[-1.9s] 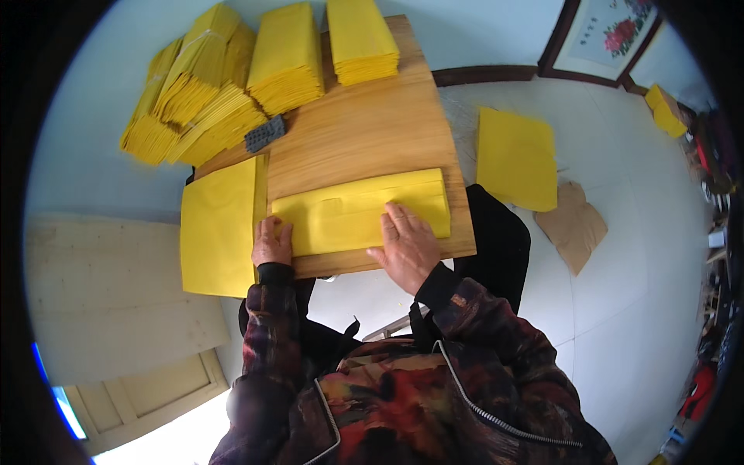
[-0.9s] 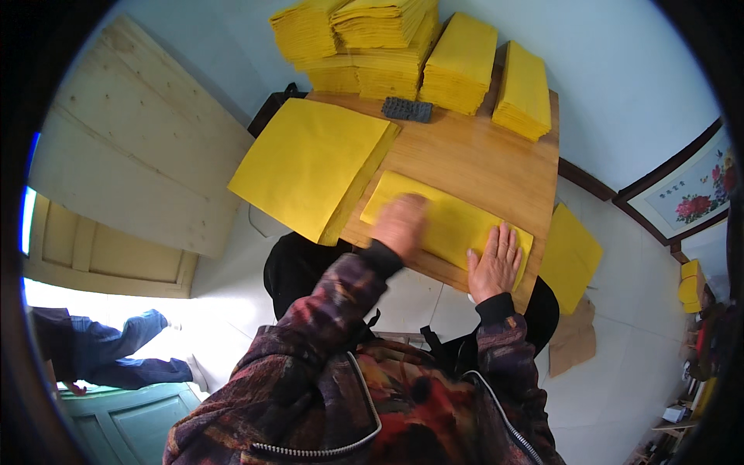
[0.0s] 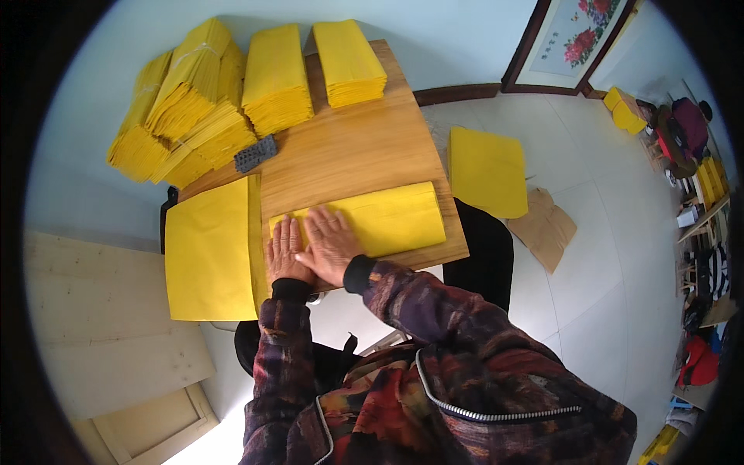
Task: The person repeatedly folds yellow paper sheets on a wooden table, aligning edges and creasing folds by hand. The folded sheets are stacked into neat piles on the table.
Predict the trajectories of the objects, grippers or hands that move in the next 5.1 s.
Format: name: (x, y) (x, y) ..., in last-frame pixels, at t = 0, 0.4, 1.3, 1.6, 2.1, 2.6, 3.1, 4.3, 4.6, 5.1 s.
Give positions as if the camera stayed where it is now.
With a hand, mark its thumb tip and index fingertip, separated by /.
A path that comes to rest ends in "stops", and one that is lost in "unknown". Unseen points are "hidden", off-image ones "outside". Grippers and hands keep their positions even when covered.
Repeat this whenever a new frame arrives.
folded yellow paper bundle: (360, 224) (357, 227) (353, 228) (357, 227) (353, 228) (352, 236) (350, 264) (324, 166) (309, 148) (359, 230)
left hand: (310, 246)/(293, 221) (311, 246)/(291, 221) (316, 244)/(295, 221) (319, 244)/(297, 222) (397, 240)/(375, 207) (328, 296)/(303, 276) (346, 274)/(348, 266) (332, 222)/(329, 210) (331, 209)/(327, 199) (371, 242)/(367, 236)
right hand: (303, 254)/(312, 213) (414, 229)/(432, 188) (398, 212)/(405, 174) (333, 251)/(326, 221) (401, 215)/(406, 180) (408, 233)/(411, 200) (375, 256)/(384, 239) (368, 202)/(366, 193) (369, 202)/(373, 197) (396, 217)/(395, 203)

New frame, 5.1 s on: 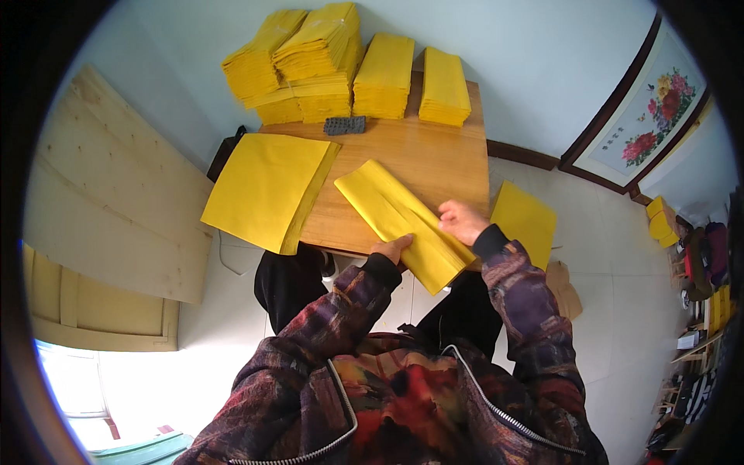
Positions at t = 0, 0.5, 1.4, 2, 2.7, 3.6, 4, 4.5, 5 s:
folded yellow paper bundle: (403, 223) (411, 228) (432, 240) (406, 237) (385, 243) (410, 206) stops
left hand: (409, 236)/(407, 233) (421, 237)/(423, 237) (384, 232)/(383, 211) (409, 270)/(418, 274) (390, 266)/(389, 259) (385, 217)/(380, 186) (402, 266)/(408, 235) unknown
right hand: (438, 224)/(441, 213) (425, 288)/(420, 276) (480, 256)/(466, 257) (431, 280)/(410, 283) (437, 287)/(444, 273) (436, 272)/(438, 271) (386, 216)/(382, 194) (426, 172)/(429, 151) (413, 193)/(413, 169)

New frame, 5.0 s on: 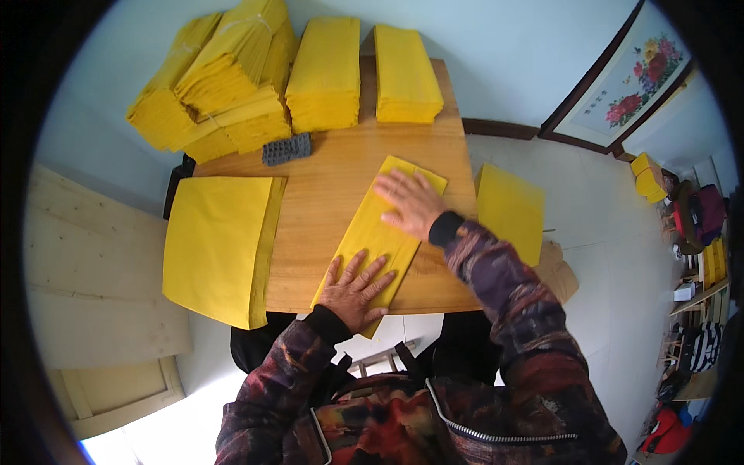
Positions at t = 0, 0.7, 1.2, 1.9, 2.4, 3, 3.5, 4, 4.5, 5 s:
folded yellow paper bundle: (381, 241) (369, 236) (359, 241) (362, 239) (364, 241) (385, 246) (385, 245) (393, 245) stops
left hand: (385, 314)/(392, 274) (417, 253)/(398, 214) (358, 330)/(325, 296) (344, 291)/(328, 256) (344, 296)/(327, 260) (328, 303)/(326, 276) (322, 297)/(316, 285) (337, 305)/(332, 296) (376, 214)/(365, 181) (383, 211)/(378, 181)
right hand: (384, 217)/(380, 186) (398, 194)/(401, 166) (396, 194)/(400, 165) (360, 224)/(357, 197) (389, 195)/(397, 166) (437, 290)/(440, 276) (393, 329)/(398, 289) (401, 321)/(404, 285) (425, 230)/(433, 204) (420, 229)/(427, 203)

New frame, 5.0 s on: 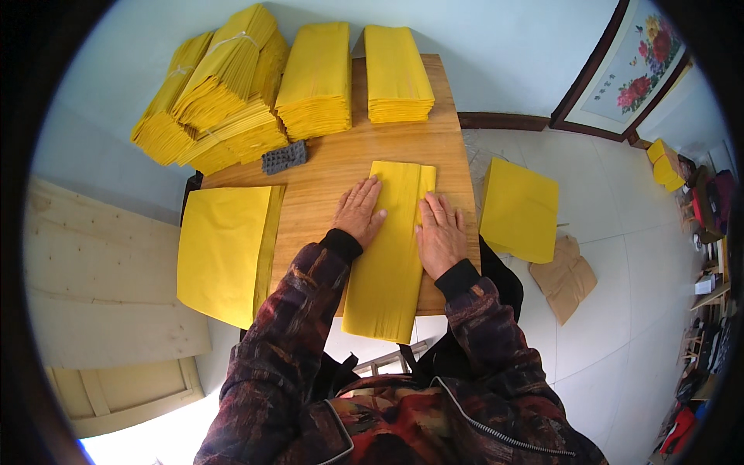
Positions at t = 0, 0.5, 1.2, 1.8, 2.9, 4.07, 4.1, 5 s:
right hand: (419, 229)/(425, 202) (417, 230)/(425, 202) (419, 230)/(423, 204) (417, 231)/(420, 207) (419, 215)/(425, 189) (418, 212)/(423, 188) (418, 212)/(423, 188) (421, 200)/(422, 180)

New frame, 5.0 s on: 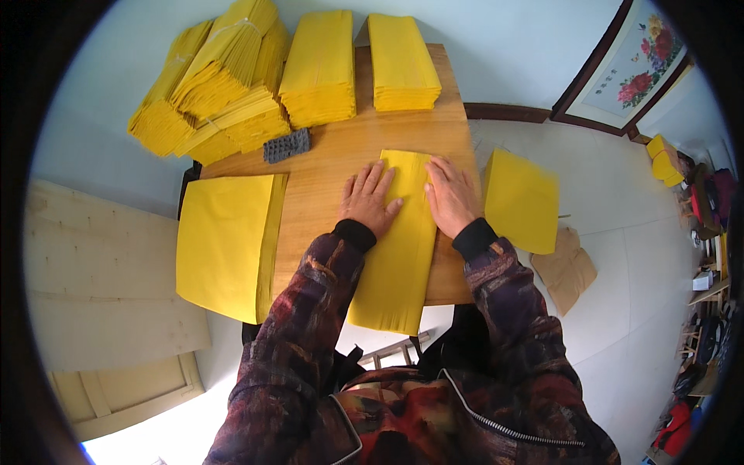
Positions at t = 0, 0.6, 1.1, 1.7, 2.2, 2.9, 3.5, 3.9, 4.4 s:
folded yellow paper bundle: (399, 238) (398, 243) (393, 213) (393, 212) (393, 209) (396, 211) (397, 216) (400, 223) (396, 251)
left hand: (397, 201)/(388, 169) (402, 225)/(392, 186) (395, 251)/(400, 211) (390, 297)/(399, 265) (420, 342)/(432, 295) (415, 345)/(430, 305) (355, 259)/(347, 250) (364, 268)/(352, 267) (360, 295)/(350, 291)
right hand: (428, 189)/(428, 168) (399, 183)/(390, 162) (399, 156)/(389, 136) (395, 157)/(386, 136) (395, 158)/(388, 138) (393, 156)/(387, 136) (426, 308)/(423, 303) (416, 302)/(406, 306) (426, 305)/(415, 311)

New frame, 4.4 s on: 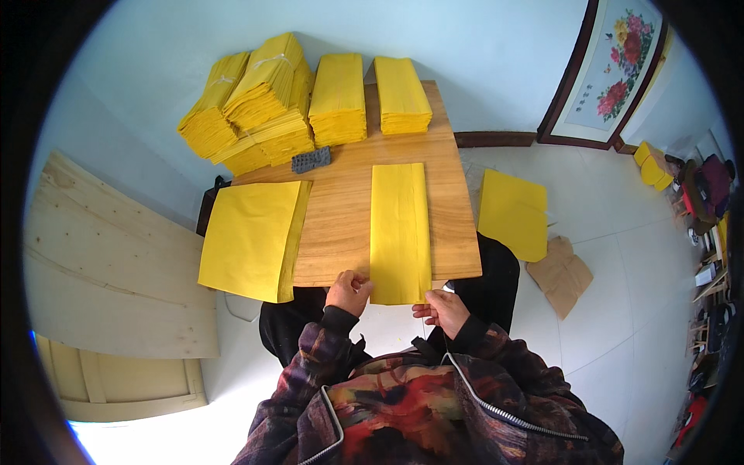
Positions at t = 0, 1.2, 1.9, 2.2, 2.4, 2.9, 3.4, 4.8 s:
folded yellow paper bundle: (400, 232) (422, 139) (401, 84) (401, 84) (401, 83) (400, 89) stops
left hand: (369, 284)/(361, 282) (407, 193)/(398, 160) (394, 105)/(384, 96) (391, 106)/(380, 97) (389, 104)/(375, 87) (409, 116)/(402, 104) (448, 161)/(446, 135) (244, 307)/(248, 299)
right hand: (428, 291)/(418, 299) (452, 205)/(450, 195) (423, 112)/(422, 110) (421, 114)/(421, 112) (422, 114)/(425, 110) (422, 117)/(425, 110) (466, 196)/(464, 193) (329, 177)/(325, 160)

